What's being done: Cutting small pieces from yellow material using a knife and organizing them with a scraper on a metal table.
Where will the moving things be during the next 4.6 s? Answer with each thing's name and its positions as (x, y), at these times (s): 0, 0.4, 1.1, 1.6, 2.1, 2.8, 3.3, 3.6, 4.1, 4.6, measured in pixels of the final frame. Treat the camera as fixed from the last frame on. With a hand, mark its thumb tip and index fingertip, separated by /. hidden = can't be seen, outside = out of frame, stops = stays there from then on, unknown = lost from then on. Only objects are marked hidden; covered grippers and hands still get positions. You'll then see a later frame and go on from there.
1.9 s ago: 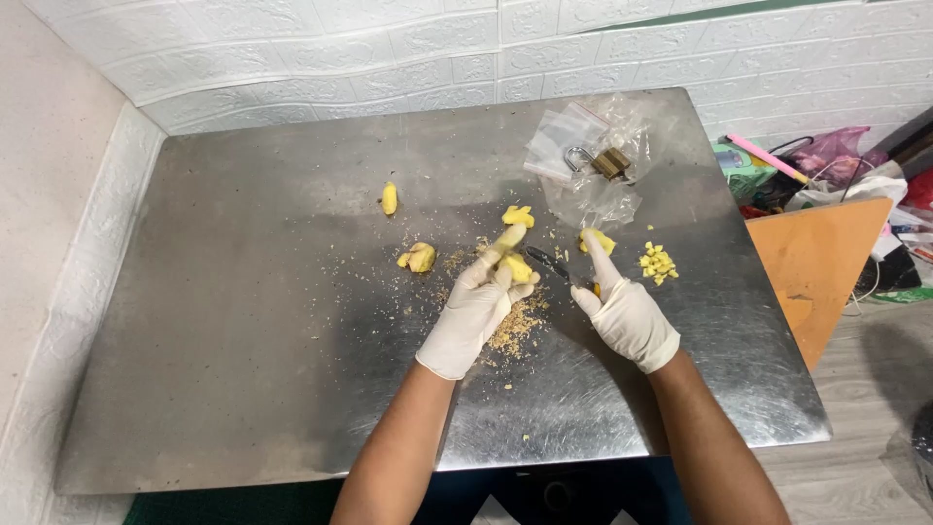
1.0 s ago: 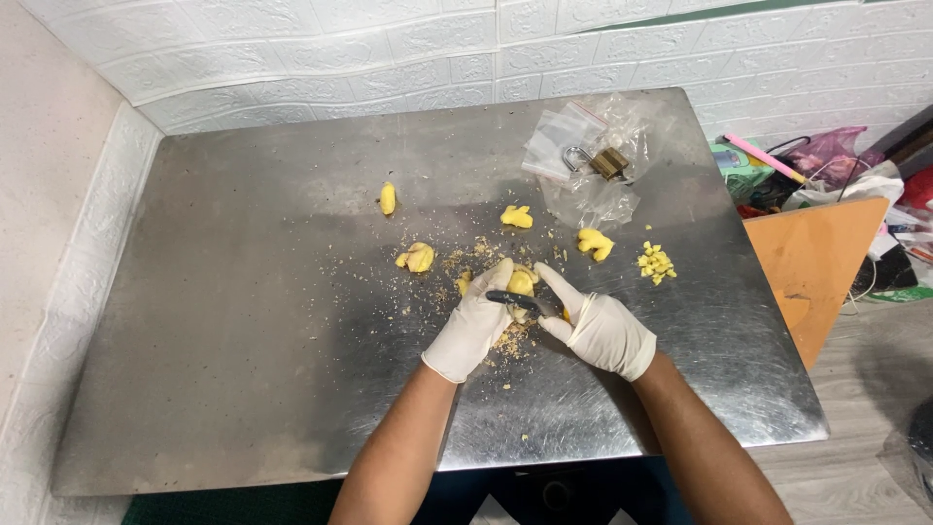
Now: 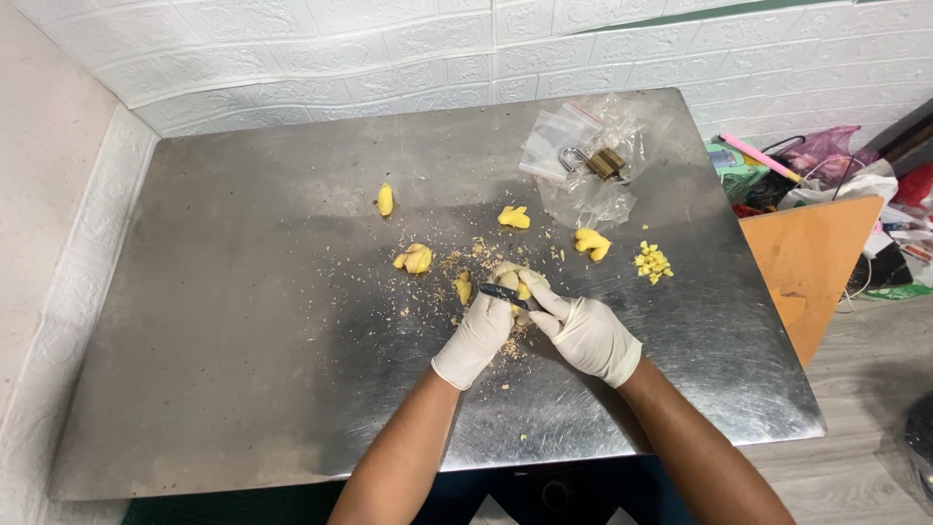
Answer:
small dark-bladed knife: (509, 296) (506, 292) (521, 281) hidden hidden hidden (663, 231) (641, 241) (643, 246) (653, 238)
peeled yellow ginger chunk: (519, 292) (519, 292) (522, 290) (526, 287) (530, 286) (538, 278) (506, 268) (501, 265) stops
small yellow ginger bit: hidden hidden hidden hidden hidden (550, 275) (666, 227) (655, 249) hidden hidden
left hand: (515, 270)/(532, 279) (511, 261)/(527, 271) (510, 268)/(533, 272) (511, 270)/(528, 273) (514, 276)/(526, 269) (541, 279)/(531, 265) (507, 269)/(503, 257) (497, 265)/(491, 251) (500, 262)/(495, 247) (513, 266)/(505, 236)
right hand: (529, 313)/(519, 275) (536, 315)/(527, 287) (537, 308)/(529, 281) (537, 309)/(532, 288) (540, 300)/(538, 272) (551, 288)/(554, 261) (666, 247)/(669, 223) (653, 269)/(659, 244) (649, 269)/(651, 241) (652, 257)/(659, 245)

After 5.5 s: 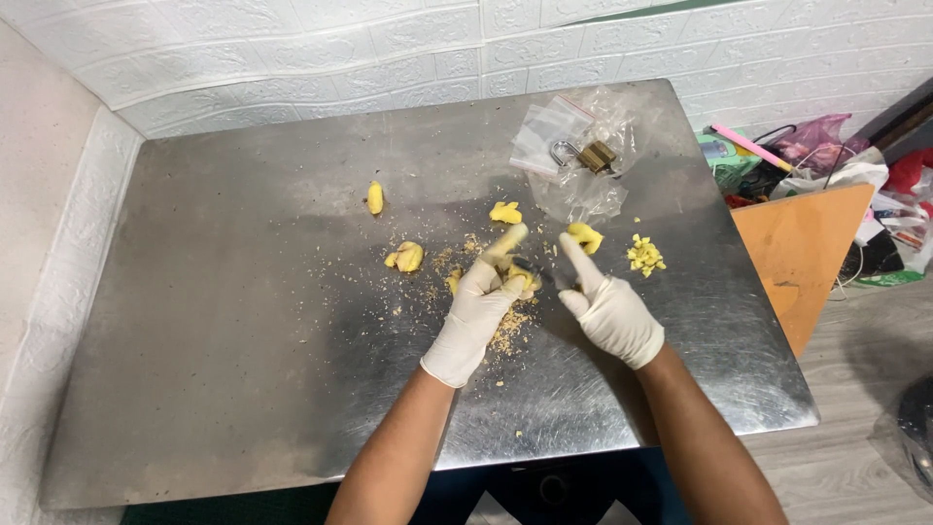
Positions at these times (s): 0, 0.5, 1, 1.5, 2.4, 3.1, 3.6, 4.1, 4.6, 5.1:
small dark-bladed knife: (539, 271) (520, 291) (520, 286) (525, 277) (516, 298) (501, 312) (510, 293) (518, 285) (536, 272) (673, 213)
peeled yellow ginger chunk: (520, 279) (527, 275) (526, 277) (529, 276) (522, 286) (512, 298) (516, 298) (519, 296) (515, 287) (483, 270)
small yellow ginger bit: hidden hidden hidden hidden hidden hidden hidden (529, 280) (547, 269) (680, 221)
left hand: (526, 280)/(519, 231) (530, 284)/(524, 265) (534, 282)/(522, 274) (530, 280)/(521, 273) (485, 256)/(523, 266) (504, 263)/(516, 288) (507, 274)/(523, 292) (511, 279)/(518, 302) (497, 265)/(523, 278) (462, 254)/(492, 264)
right hand: (564, 293)/(566, 236) (548, 309)/(537, 268) (548, 307)/(540, 273) (545, 301)/(541, 267) (544, 310)/(538, 280) (532, 320)/(518, 292) (536, 311)/(527, 281) (536, 301)/(528, 273) (553, 293)/(550, 265) (687, 242)/(685, 223)

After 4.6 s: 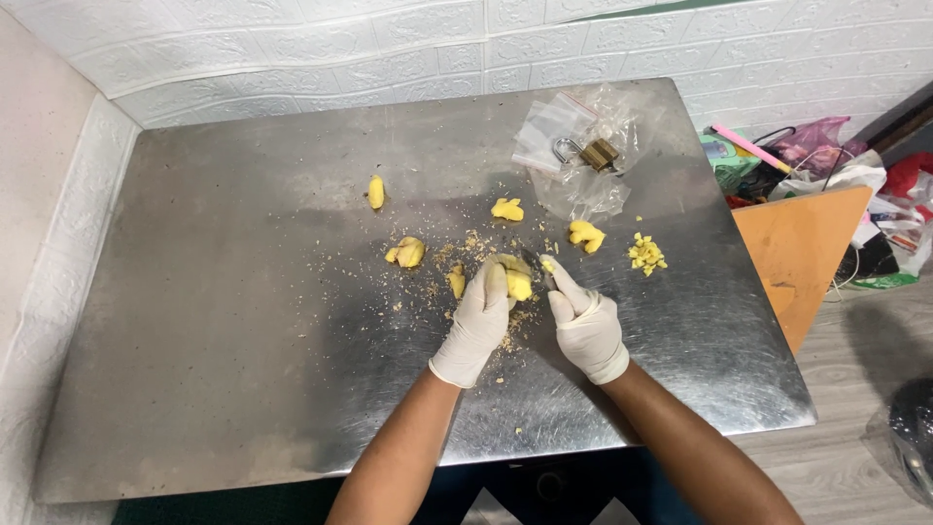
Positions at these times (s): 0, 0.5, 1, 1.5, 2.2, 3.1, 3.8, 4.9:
small dark-bladed knife: (536, 268) (674, 210) (642, 234) (647, 231) (588, 253) (503, 268) stops
peeled yellow ginger chunk: (516, 283) (484, 266) (482, 266) (487, 267) (497, 254) (503, 254) (499, 255) (508, 255)
small yellow ginger bit: (548, 265) (681, 219) (653, 240) (664, 249) (674, 251) stops
left hand: (497, 261)/(524, 274) (463, 250)/(493, 260) (462, 249)/(488, 258) (467, 249)/(496, 261) (479, 241)/(500, 225) (490, 244)/(508, 240) (494, 251)/(500, 235) (498, 260)/(495, 246)
right hand: (554, 290)/(551, 261) (688, 240)/(686, 221) (685, 276)/(653, 250) (663, 260)/(663, 234) (598, 272)/(602, 219) (528, 286)/(518, 236) (537, 291)/(523, 250) (537, 285)/(524, 250)

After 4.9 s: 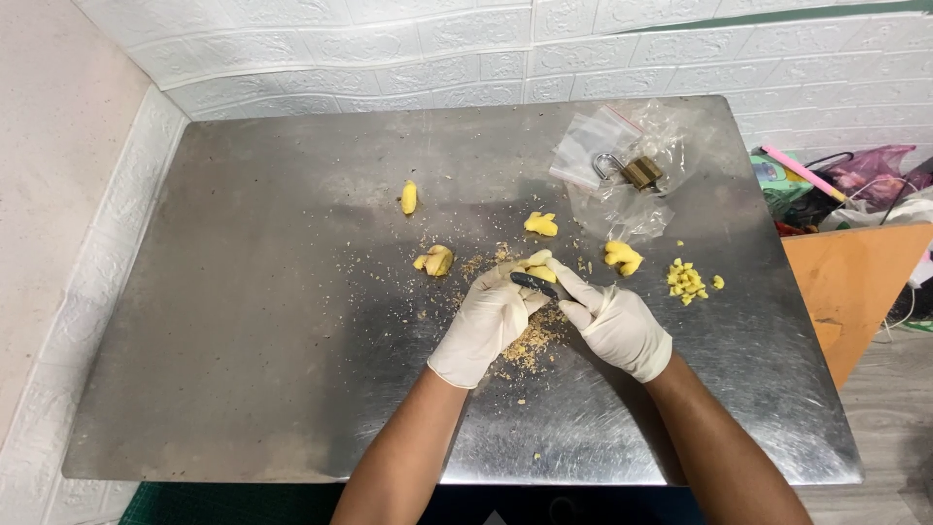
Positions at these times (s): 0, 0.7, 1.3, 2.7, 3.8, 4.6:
small dark-bladed knife: (538, 284) (540, 283) (540, 289) (534, 272) (546, 267) (685, 255)
small yellow ginger bit: hidden hidden hidden (549, 275) (562, 272) (697, 261)
left hand: (529, 277)/(527, 263) (534, 281)/(534, 263) (539, 284)/(543, 263) (542, 290)/(535, 276) (544, 274)/(539, 252) (519, 271)/(523, 242)
right hand: (567, 305)/(556, 268) (565, 308)/(555, 269) (566, 305)/(549, 266) (558, 299)/(553, 264) (570, 292)/(564, 257) (712, 283)/(709, 251)

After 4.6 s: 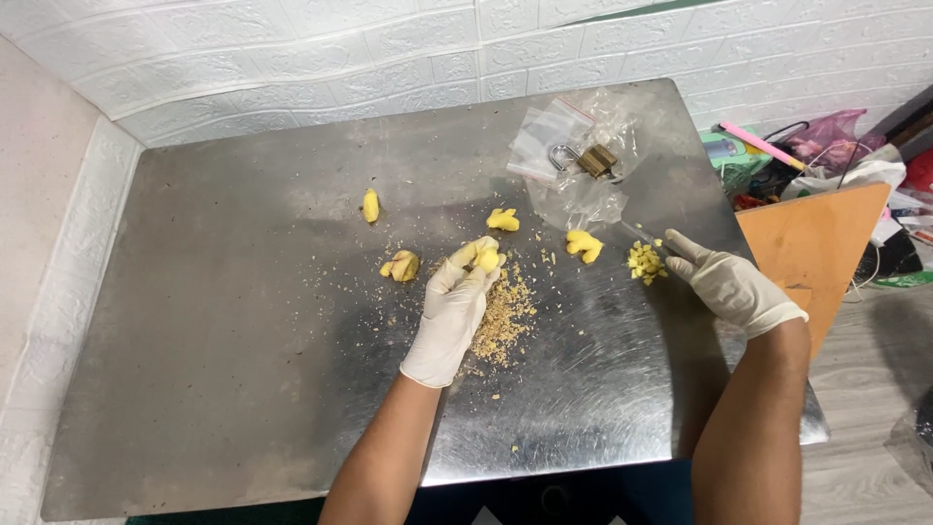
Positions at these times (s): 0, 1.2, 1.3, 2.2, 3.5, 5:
small dark-bladed knife: (646, 238) hidden hidden (515, 264) (504, 282) (503, 286)
peeled yellow ginger chunk: (488, 261) (487, 262) (489, 262) (472, 269) (494, 267) (503, 276)
left hand: (482, 269)/(484, 240) (480, 265)/(487, 244) (478, 264)/(492, 250) (495, 274)/(490, 256) (495, 268)/(500, 244) (510, 288)/(501, 260)
right hand: (673, 262)/(669, 232) (670, 251)/(670, 214) (660, 242)/(666, 203) (540, 287)/(531, 225) (533, 305)/(522, 255) (530, 309)/(519, 268)

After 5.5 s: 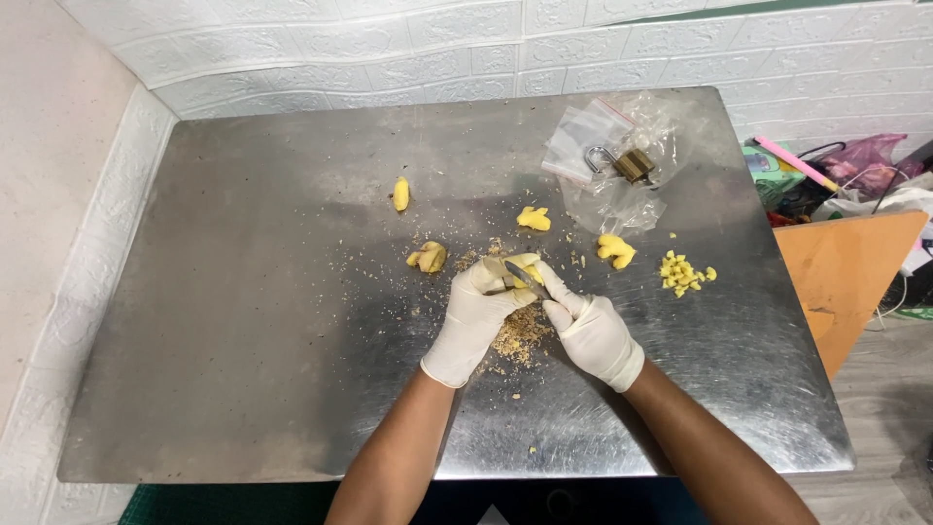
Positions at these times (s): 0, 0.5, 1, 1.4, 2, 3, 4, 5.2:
small dark-bladed knife: (528, 279) (524, 268) (529, 280) (525, 288) (523, 282) (525, 275) (503, 299) (500, 288)
left hand: (544, 290)/(532, 258) (534, 285)/(521, 265) (521, 258)/(527, 257) (529, 274)/(532, 258) (527, 276)/(524, 266) (524, 273)/(530, 274) (508, 262)/(515, 288) (496, 269)/(519, 286)
right hand: (554, 309)/(543, 272) (547, 301)/(541, 263) (556, 305)/(544, 265) (549, 309)/(538, 268) (548, 305)/(537, 268) (549, 300)/(539, 265) (534, 317)/(520, 275) (524, 313)/(520, 271)

